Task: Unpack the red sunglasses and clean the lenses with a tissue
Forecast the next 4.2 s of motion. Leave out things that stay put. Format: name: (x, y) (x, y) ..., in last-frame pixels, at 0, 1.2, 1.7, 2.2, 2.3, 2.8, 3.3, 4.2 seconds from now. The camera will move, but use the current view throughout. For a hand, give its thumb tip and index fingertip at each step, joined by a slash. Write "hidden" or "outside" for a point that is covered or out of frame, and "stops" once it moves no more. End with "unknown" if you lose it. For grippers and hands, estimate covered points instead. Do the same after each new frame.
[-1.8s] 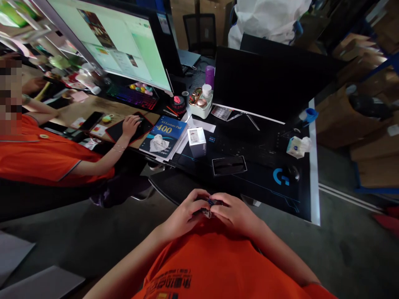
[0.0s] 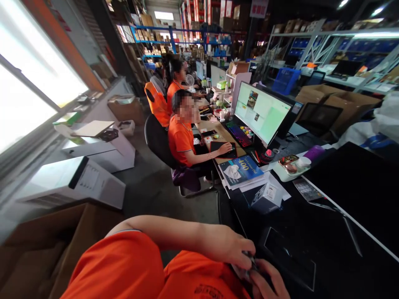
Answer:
blue patterned glasses frame in wrapper: (246, 267) hidden (252, 260) (270, 255) (291, 246) (283, 237) (277, 253) (277, 258)
left hand: (244, 272)/(246, 268) (255, 280)/(247, 272) (235, 282)/(231, 283) (255, 261)/(255, 263) (268, 252)/(271, 253) (270, 240)/(279, 242) (265, 246)/(272, 251) (264, 245)/(272, 247)

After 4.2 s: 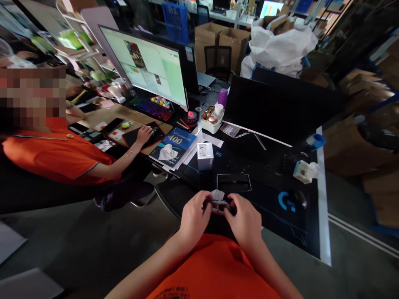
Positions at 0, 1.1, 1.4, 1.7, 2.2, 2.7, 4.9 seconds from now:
blue patterned glasses frame in wrapper: (218, 203) (218, 221) (224, 214) (233, 209) (228, 193) (228, 200) hidden
left hand: (206, 203)/(212, 199) (212, 208)/(219, 206) (212, 206)/(221, 201) (222, 212)/(232, 205) (223, 191)/(228, 190) (220, 202)/(232, 197) (221, 216)/(221, 202)
right hand: (230, 207)/(227, 199) (222, 223)/(222, 217) (229, 222)/(228, 212) (242, 207)/(239, 205) (231, 224)/(227, 223) (234, 202)/(227, 199) unknown

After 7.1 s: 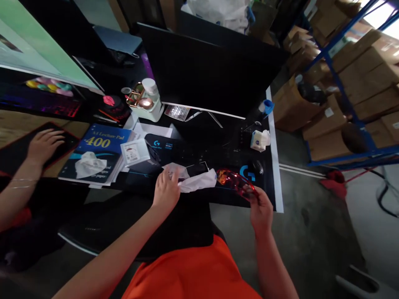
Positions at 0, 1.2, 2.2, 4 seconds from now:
red sunglasses: (237, 184) (246, 194) (246, 188) (162, 134)
white tissue wrap: (198, 181) hidden (200, 175) (137, 203)
open black and red box tray: (196, 169) (196, 169) (196, 169) (151, 205)
right hand: (252, 193)/(247, 189) (257, 190)/(253, 186) (258, 186)/(256, 181) (151, 159)/(155, 137)

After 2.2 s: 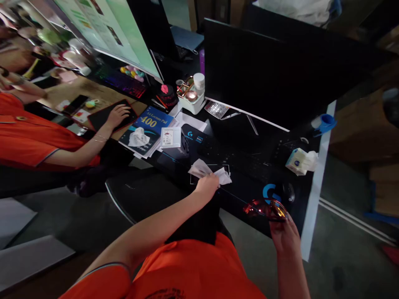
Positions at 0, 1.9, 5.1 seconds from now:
red sunglasses: (266, 210) (196, 126) hidden
white tissue wrap: (219, 176) (159, 182) hidden
open black and red box tray: (210, 174) (166, 187) hidden
left hand: (214, 183)/(214, 183) (162, 201)/(167, 199) unknown
right hand: (283, 216)/(280, 208) (180, 147)/(189, 127) unknown

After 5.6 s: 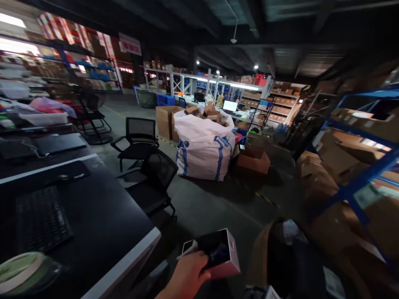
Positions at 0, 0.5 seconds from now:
white tissue wrap: (190, 248) (181, 179)
open black and red box tray: (213, 253) (194, 175)
left hand: (205, 274)/(206, 272) (194, 180)/(194, 183)

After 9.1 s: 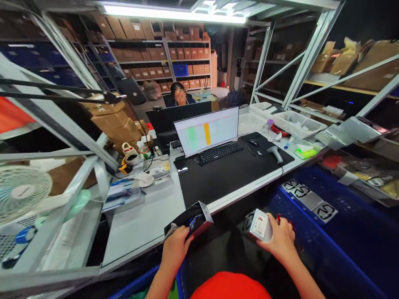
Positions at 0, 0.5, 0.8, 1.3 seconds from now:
red sunglasses: (287, 225) (253, 149) (255, 148) (258, 141)
blue patterned glasses frame in wrapper: (194, 223) (209, 171) (211, 169) (217, 156)
white tissue wrap: (171, 230) (197, 175) (201, 173) (211, 156)
open black and red box tray: (190, 222) (205, 172) (207, 170) (215, 155)
grey box sleeve with white label: (257, 225) (241, 154) (242, 151) (243, 144)
left hand: (190, 235)/(190, 236) (207, 181)/(207, 182) (212, 180)/(209, 177) (256, 155)/(247, 144)
right hand: (262, 236)/(267, 214) (244, 164)/(242, 150) (243, 158)/(242, 145) (269, 136)/(267, 134)

